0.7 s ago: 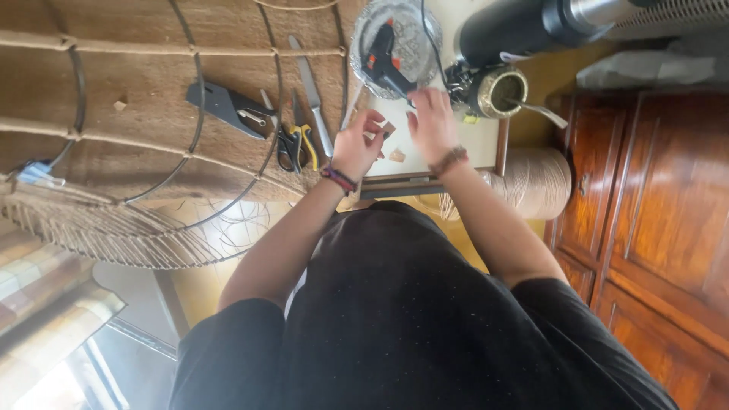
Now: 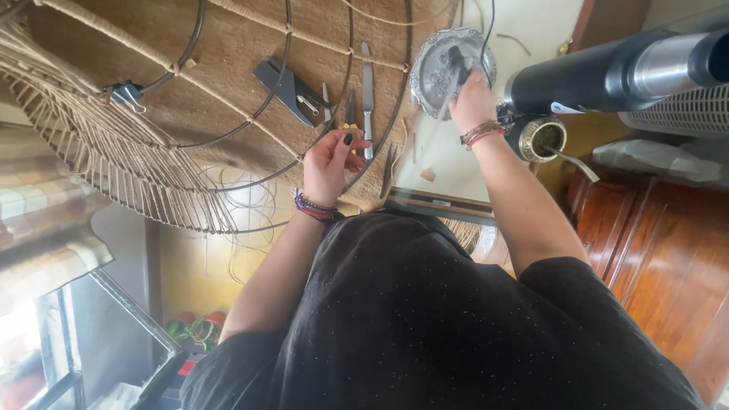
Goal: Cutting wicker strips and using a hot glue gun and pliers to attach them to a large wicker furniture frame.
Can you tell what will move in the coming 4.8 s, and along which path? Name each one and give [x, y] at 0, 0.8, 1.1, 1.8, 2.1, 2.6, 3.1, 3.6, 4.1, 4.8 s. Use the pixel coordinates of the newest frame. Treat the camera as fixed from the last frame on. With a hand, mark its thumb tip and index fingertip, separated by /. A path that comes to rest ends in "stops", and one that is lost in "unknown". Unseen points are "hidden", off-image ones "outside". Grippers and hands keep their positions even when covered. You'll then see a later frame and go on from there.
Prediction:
black hot glue gun: [458, 71] [485, 64] [477, 109] [454, 158] [455, 158] [455, 157] [454, 154] [457, 146] [458, 121] [452, 82]
small brown wicker piece: [354, 138] [349, 130] [365, 142] [373, 151] [373, 152] [372, 151] [374, 150] [369, 151] [370, 145] [222, 145]
left hand: [345, 138]/[359, 133] [345, 138]/[347, 148] [355, 146]/[354, 153] [362, 152]/[361, 157] [365, 155]/[360, 159] [361, 153]/[362, 158] [362, 151]/[362, 158] [362, 154]/[358, 168] [357, 151]/[363, 155] [217, 150]/[222, 145]
right hand: [454, 98]/[475, 68] [495, 83]/[508, 73] [492, 130]/[507, 97] [467, 176]/[487, 145] [467, 176]/[485, 146] [467, 176]/[482, 148] [465, 172]/[482, 142] [467, 164]/[481, 138] [466, 136]/[481, 116] [470, 96]/[471, 71]

